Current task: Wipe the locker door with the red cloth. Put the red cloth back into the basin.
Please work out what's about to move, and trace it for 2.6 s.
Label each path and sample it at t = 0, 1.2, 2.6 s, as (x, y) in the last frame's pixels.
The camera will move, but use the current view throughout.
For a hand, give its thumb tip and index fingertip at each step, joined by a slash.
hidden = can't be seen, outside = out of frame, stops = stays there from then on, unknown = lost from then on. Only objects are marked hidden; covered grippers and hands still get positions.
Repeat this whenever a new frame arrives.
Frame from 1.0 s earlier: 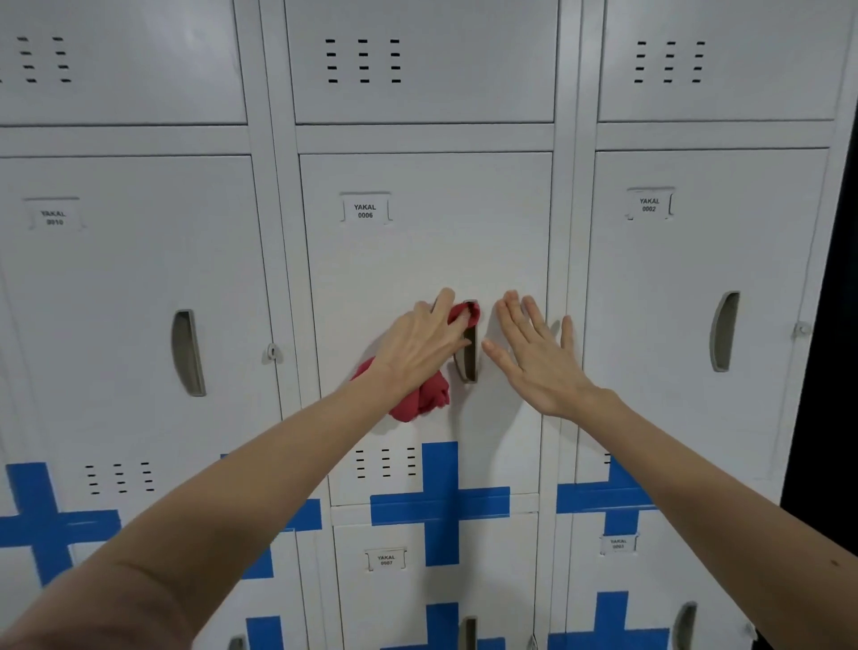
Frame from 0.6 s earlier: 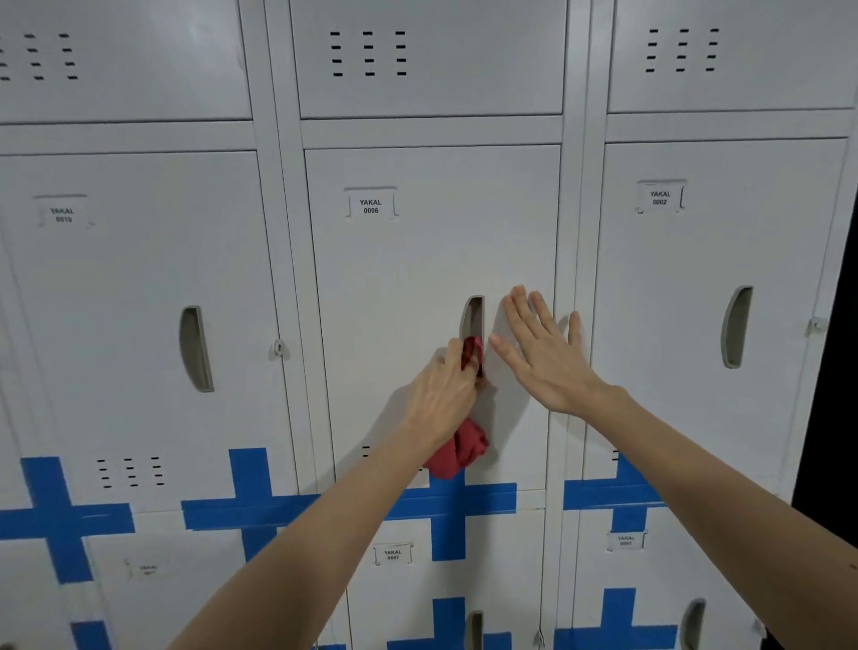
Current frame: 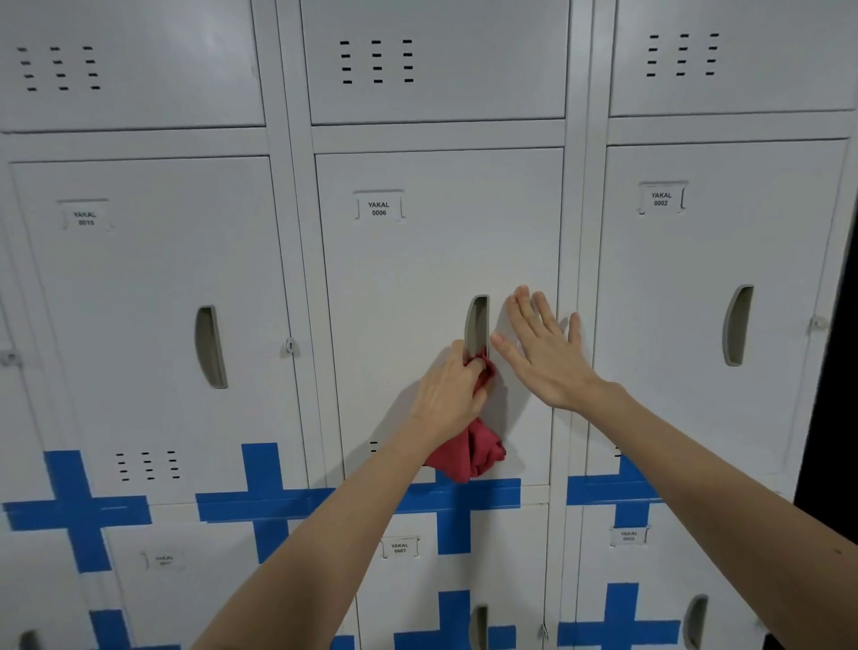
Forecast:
red cloth: (468, 440) (426, 410) outside
left hand: (493, 372)/(481, 369) (413, 350)/(382, 346) outside
right hand: (496, 337)/(512, 294) (447, 397)/(447, 402) outside

